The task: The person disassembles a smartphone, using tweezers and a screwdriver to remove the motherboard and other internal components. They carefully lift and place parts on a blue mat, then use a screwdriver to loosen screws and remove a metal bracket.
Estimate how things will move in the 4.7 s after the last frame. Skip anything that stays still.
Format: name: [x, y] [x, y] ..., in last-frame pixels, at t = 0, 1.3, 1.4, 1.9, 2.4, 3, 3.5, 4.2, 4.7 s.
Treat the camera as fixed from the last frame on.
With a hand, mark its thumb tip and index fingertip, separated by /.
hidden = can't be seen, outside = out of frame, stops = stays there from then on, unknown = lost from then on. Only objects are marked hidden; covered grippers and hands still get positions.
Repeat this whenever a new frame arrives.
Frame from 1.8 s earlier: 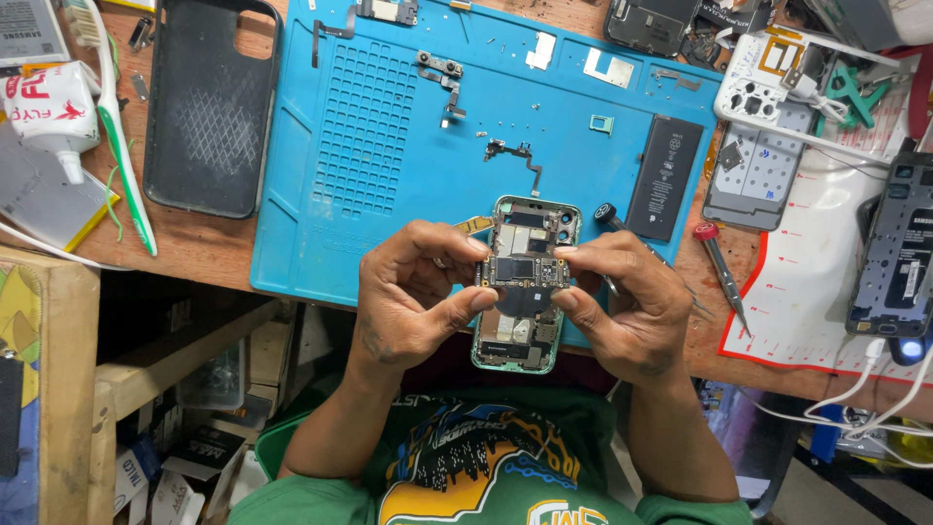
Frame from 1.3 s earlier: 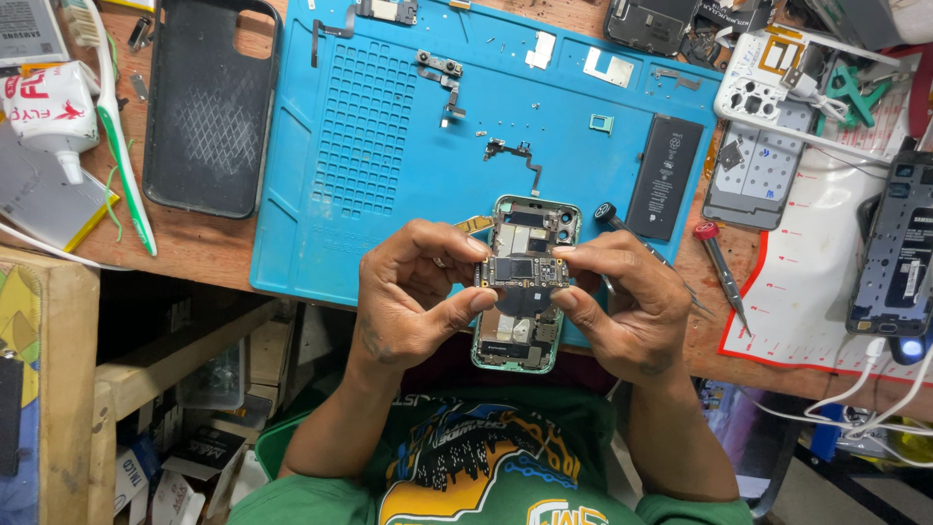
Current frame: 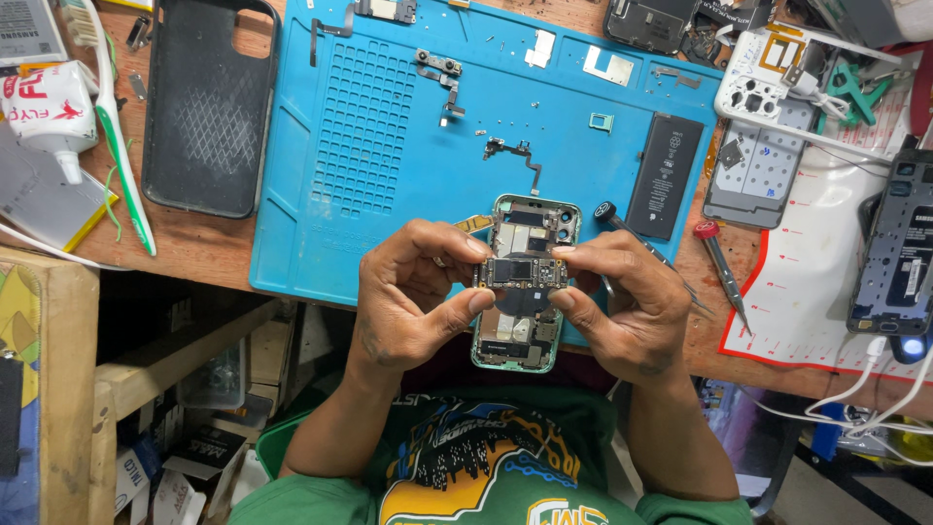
phone motherboard: [522, 271] [521, 270] [521, 269] [522, 264] [494, 265] [490, 263] [422, 259] [411, 222] [420, 182]
metal tweezers: [608, 286] [611, 288] [611, 289] [596, 305] [642, 280] [649, 278] [670, 285] [673, 318] [677, 318]
left hand: [485, 298]/[474, 253] [475, 290]/[473, 242] [474, 288]/[471, 243] [490, 267]/[487, 238] [485, 260]/[484, 233] [491, 271]/[480, 217] [425, 267]/[405, 218] [415, 221]/[405, 192] [424, 179]/[415, 161]
right hand: [554, 299]/[566, 255] [552, 300]/[567, 256] [552, 303]/[567, 259] [533, 317]/[559, 282] [599, 281]/[602, 257] [628, 274]/[602, 253] [646, 285]/[632, 248] [633, 289]/[647, 269] [631, 288]/[648, 267]

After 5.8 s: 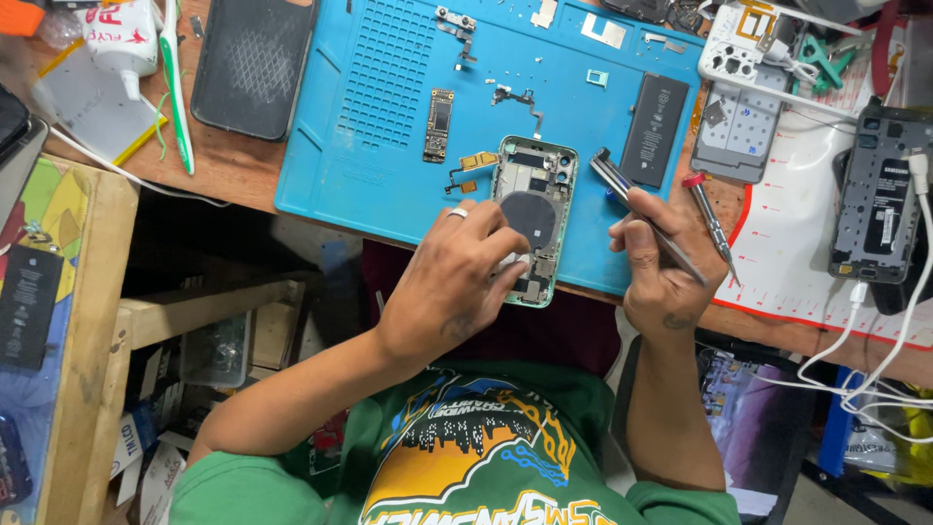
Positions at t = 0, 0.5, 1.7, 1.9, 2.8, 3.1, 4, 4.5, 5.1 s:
metal tweezers: [669, 246] [714, 316] hidden hidden [590, 303] [581, 293] [561, 282] stops
left hand: [523, 267]/[521, 254] [484, 262]/[475, 252] [499, 252]/[496, 246] [481, 275]/[476, 265] [488, 294]/[469, 265] [492, 292]/[476, 266] stops
right hand: [633, 221]/[639, 196] [674, 325]/[621, 292] [451, 522]/[439, 496] [509, 516]/[468, 493] [590, 320]/[599, 266] [599, 305]/[592, 281] [588, 299]/[558, 277] [592, 293]/[561, 269] [586, 293]/[562, 267]

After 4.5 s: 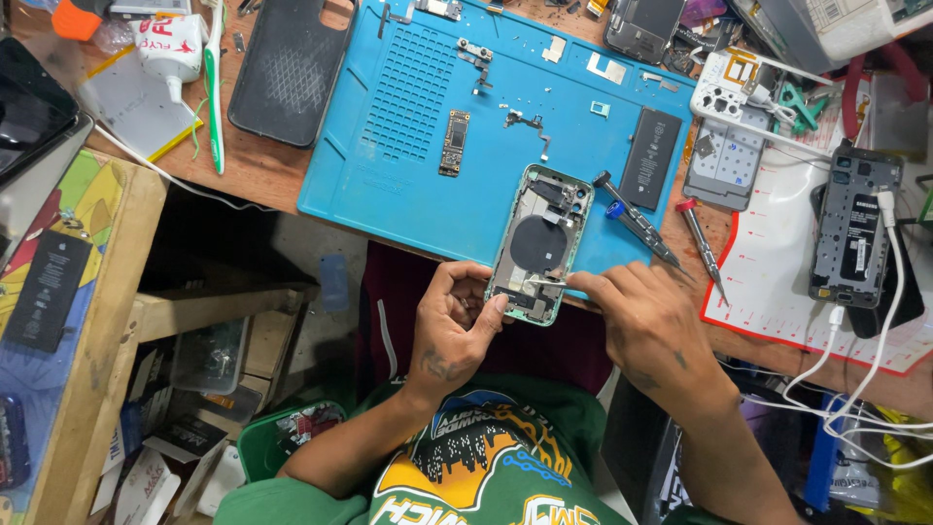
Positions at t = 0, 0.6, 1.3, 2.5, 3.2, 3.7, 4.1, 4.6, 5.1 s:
left hand: [505, 299]/[491, 274] [504, 300]/[491, 274] [507, 302]/[492, 275] [506, 298]/[491, 271] [510, 301]/[495, 267] [510, 299]/[494, 268] [509, 300]/[494, 267] [509, 299]/[494, 266] [520, 315]/[496, 262]
right hand: [599, 298]/[571, 274] [593, 297]/[573, 271] [574, 309]/[577, 289] [588, 309]/[579, 291] [589, 309]/[582, 287] [575, 306]/[585, 289] [576, 295]/[585, 285] [572, 297]/[575, 281] [586, 301]/[573, 286]

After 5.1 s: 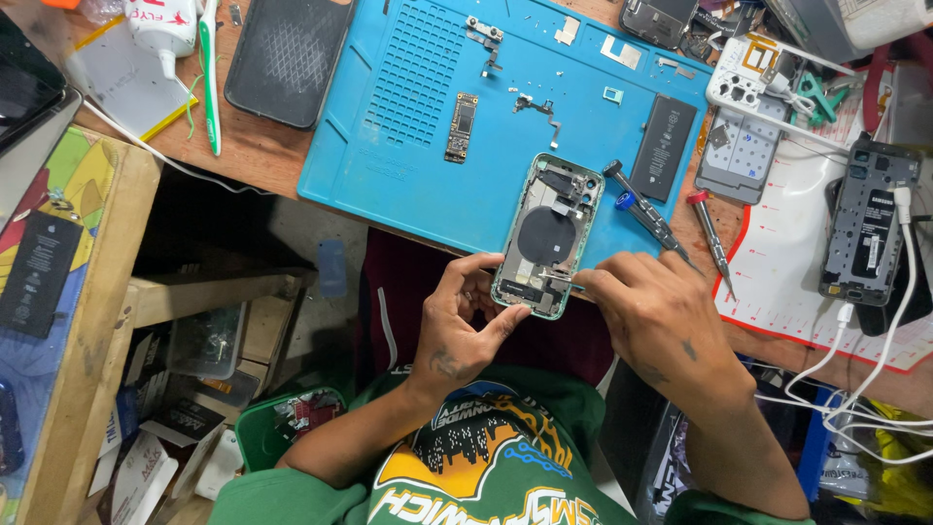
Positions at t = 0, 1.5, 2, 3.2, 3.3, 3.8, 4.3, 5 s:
metal tweezers: [577, 281] [572, 274] [572, 281] [565, 278] [562, 278] [564, 269] [556, 256] [555, 254]
right hand: [595, 297]/[581, 282] [595, 293]/[580, 277] [583, 298]/[583, 282] [597, 296]/[578, 276] [596, 300]/[577, 280] [579, 291]/[573, 266] [585, 275]/[565, 253] [585, 268]/[559, 246]

